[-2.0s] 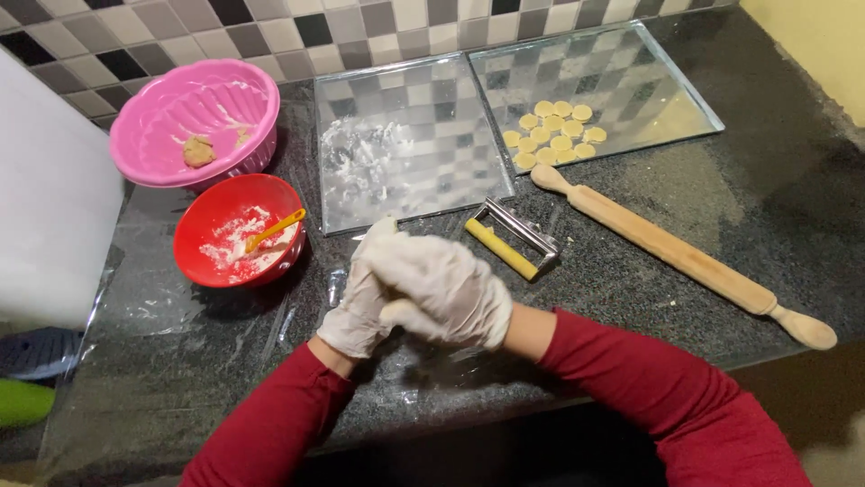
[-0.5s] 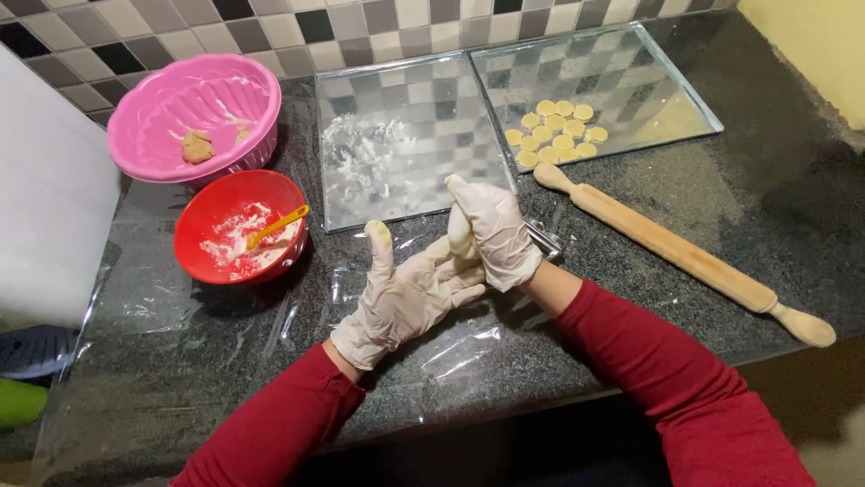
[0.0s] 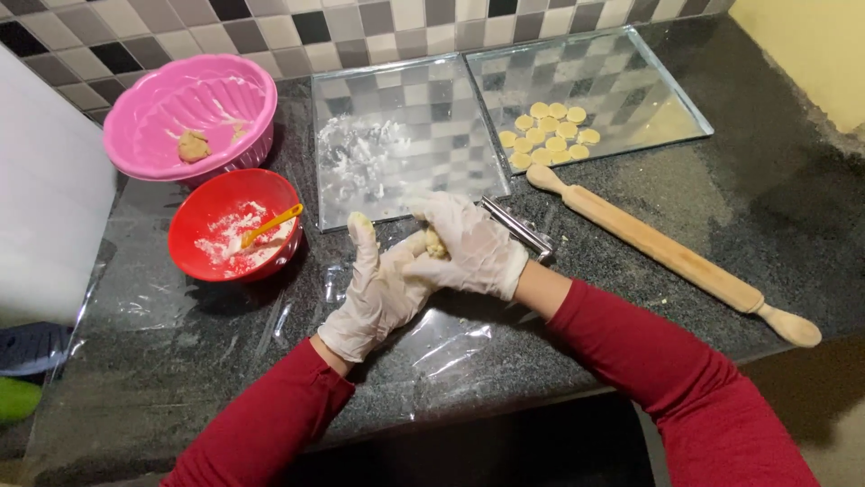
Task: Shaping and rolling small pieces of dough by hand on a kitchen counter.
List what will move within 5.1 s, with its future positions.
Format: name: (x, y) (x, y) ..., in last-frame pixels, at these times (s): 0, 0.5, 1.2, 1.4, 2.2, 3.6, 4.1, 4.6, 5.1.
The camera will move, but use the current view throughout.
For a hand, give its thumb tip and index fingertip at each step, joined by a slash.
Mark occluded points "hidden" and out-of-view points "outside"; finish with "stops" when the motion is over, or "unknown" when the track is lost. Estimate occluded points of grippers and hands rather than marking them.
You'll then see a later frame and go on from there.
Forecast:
pale yellow dough ball: (434, 243) (443, 234) (454, 220) (430, 205) (431, 202) (450, 226) (453, 202) (426, 197) (402, 219)
left hand: (359, 210)/(453, 221) (361, 216)/(470, 236) (424, 259)/(436, 241) (391, 201)/(395, 168) (412, 196)/(403, 195) (419, 204)/(407, 207) (423, 204)/(405, 199) (369, 155)/(410, 163) (395, 168)/(417, 184)
right hand: (396, 247)/(402, 222) (407, 249)/(431, 252) (431, 199)/(420, 199) (427, 190)/(407, 194) (400, 217)/(409, 212) (413, 180)/(422, 202) (446, 170)/(425, 183) (414, 224)/(396, 159) (424, 199)/(410, 166)

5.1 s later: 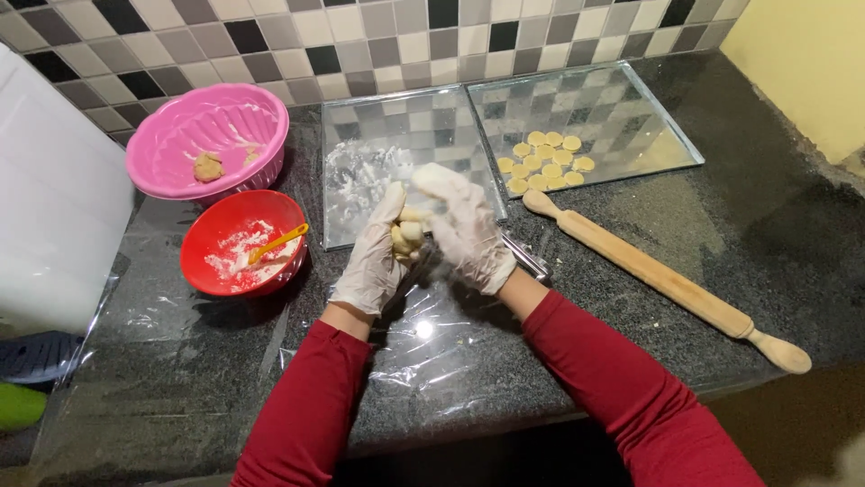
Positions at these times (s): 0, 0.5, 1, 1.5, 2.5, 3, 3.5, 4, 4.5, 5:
pale yellow dough ball: (403, 238) (385, 229) (442, 209) (443, 225) (460, 222) (397, 237) (387, 236) (388, 233) (454, 237) (427, 238)
left hand: (398, 190)/(417, 205) (365, 181)/(392, 207) (371, 188)/(450, 196) (387, 180)/(424, 195) (386, 189)/(429, 203) (381, 174)/(425, 200) (365, 166)/(396, 208) (350, 183)/(405, 199) (342, 182)/(405, 173) (367, 185)/(419, 190)
right hand: (424, 219)/(411, 188) (426, 220)/(424, 202) (417, 220)/(427, 185) (430, 208)/(426, 206) (444, 184)/(436, 204) (427, 201)/(398, 204) (445, 179)/(406, 200) (439, 189)/(410, 206) (444, 189)/(435, 218) (451, 172)/(451, 213)

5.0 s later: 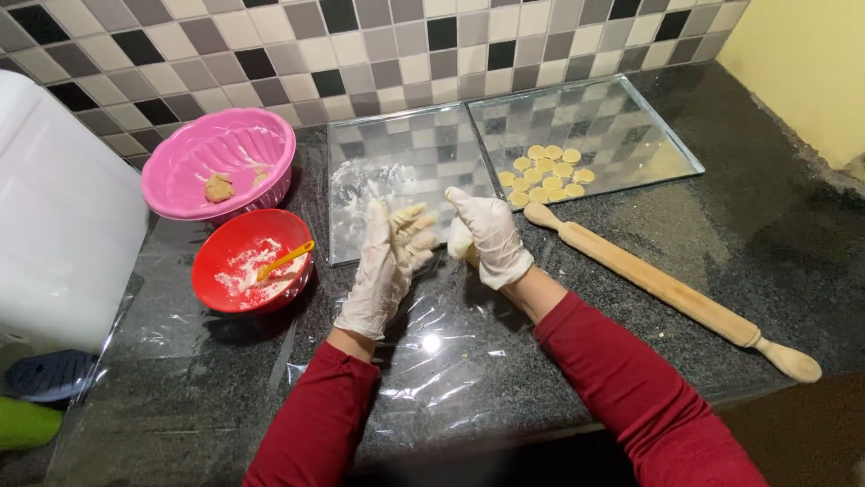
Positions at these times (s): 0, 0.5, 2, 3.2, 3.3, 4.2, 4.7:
pale yellow dough ball: (430, 252) (402, 252) hidden (441, 248) (443, 254) (465, 219) (417, 262)
left hand: (370, 202)/(422, 206) (402, 213)/(419, 231) (372, 209)/(434, 209) (430, 242)/(438, 230) (446, 224)/(448, 199) (407, 219)/(444, 215) (406, 214)/(450, 230)
right hand: (452, 187)/(453, 227) (453, 188)/(431, 202) (445, 187)/(449, 239) (441, 209)/(414, 233) (441, 196)/(414, 220) (455, 191)/(451, 207) (437, 201)/(442, 165)

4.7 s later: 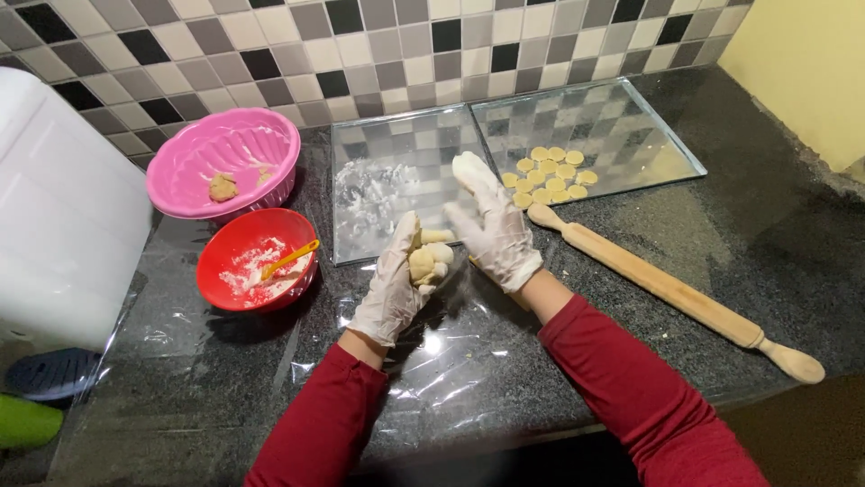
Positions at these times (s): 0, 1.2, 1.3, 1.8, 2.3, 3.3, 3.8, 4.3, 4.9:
pale yellow dough ball: (422, 264) (466, 239) (471, 236) (473, 229) (445, 250) (456, 263) (461, 270) (461, 272) hidden
left hand: (411, 215)/(455, 231) (474, 253)/(461, 221) (474, 253)/(465, 227) (485, 260)/(458, 208) (468, 260)/(460, 223) (461, 262)/(444, 257) (488, 293)/(455, 253) (480, 309)/(451, 252) (448, 254)/(435, 243)
right hand: (443, 203)/(448, 167) (457, 199)/(458, 222) (461, 191)/(460, 223) (474, 186)/(463, 217) (470, 189)/(412, 212) (463, 201)/(410, 246) (432, 300)/(440, 214) (439, 194)/(424, 233) (477, 196)/(411, 233)

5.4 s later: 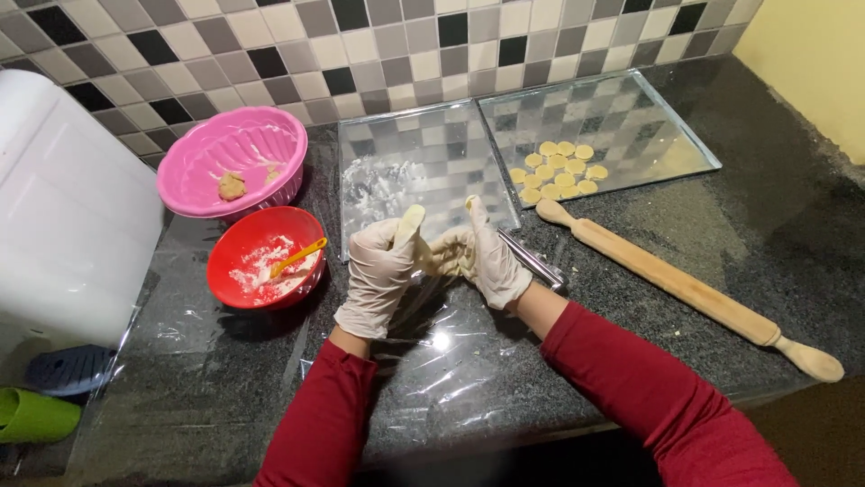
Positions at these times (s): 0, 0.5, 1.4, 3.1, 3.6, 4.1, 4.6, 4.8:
pale yellow dough ball: hidden hidden hidden (460, 255) (442, 273) (437, 263) (462, 281) (458, 278)
left hand: (429, 210)/(434, 257) (452, 232)/(447, 256) (412, 217)/(441, 227) (483, 261)/(476, 221) (442, 234)/(439, 235) (429, 217)/(441, 247) (460, 231)/(459, 230) (448, 228)/(457, 220)
right hand: (481, 201)/(427, 247) (455, 207)/(415, 258) (411, 246)/(433, 280) (454, 223)/(462, 249) (438, 235)/(431, 230) (463, 207)/(428, 232) (451, 238)/(443, 252) (445, 243)/(446, 259)

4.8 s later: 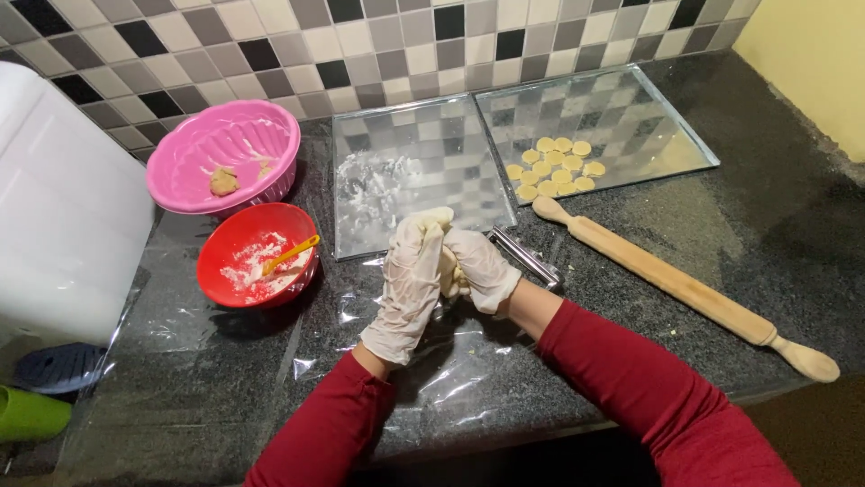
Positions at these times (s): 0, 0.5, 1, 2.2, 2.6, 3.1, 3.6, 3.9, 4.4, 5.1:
pale yellow dough ball: (451, 277) (437, 259) (420, 270) hidden (429, 257) (461, 271) (443, 269) (432, 268) (449, 275) (461, 260)
left hand: (440, 226)/(449, 218) (417, 225)/(431, 221) (411, 214)/(418, 231) (424, 227)/(457, 241) (430, 233)/(434, 216) (410, 217)/(422, 194) (416, 219)/(446, 216) (412, 222)/(443, 226) (443, 231)/(449, 207) (424, 231)/(462, 223)
right hand: (438, 241)/(439, 257) (434, 233)/(430, 244) (439, 210)/(418, 240) (435, 239)/(443, 262) (450, 215)/(426, 228) (439, 224)/(442, 254) (426, 234)/(435, 262) (438, 231)/(428, 236) (432, 212)/(413, 241) (444, 210)/(448, 252)

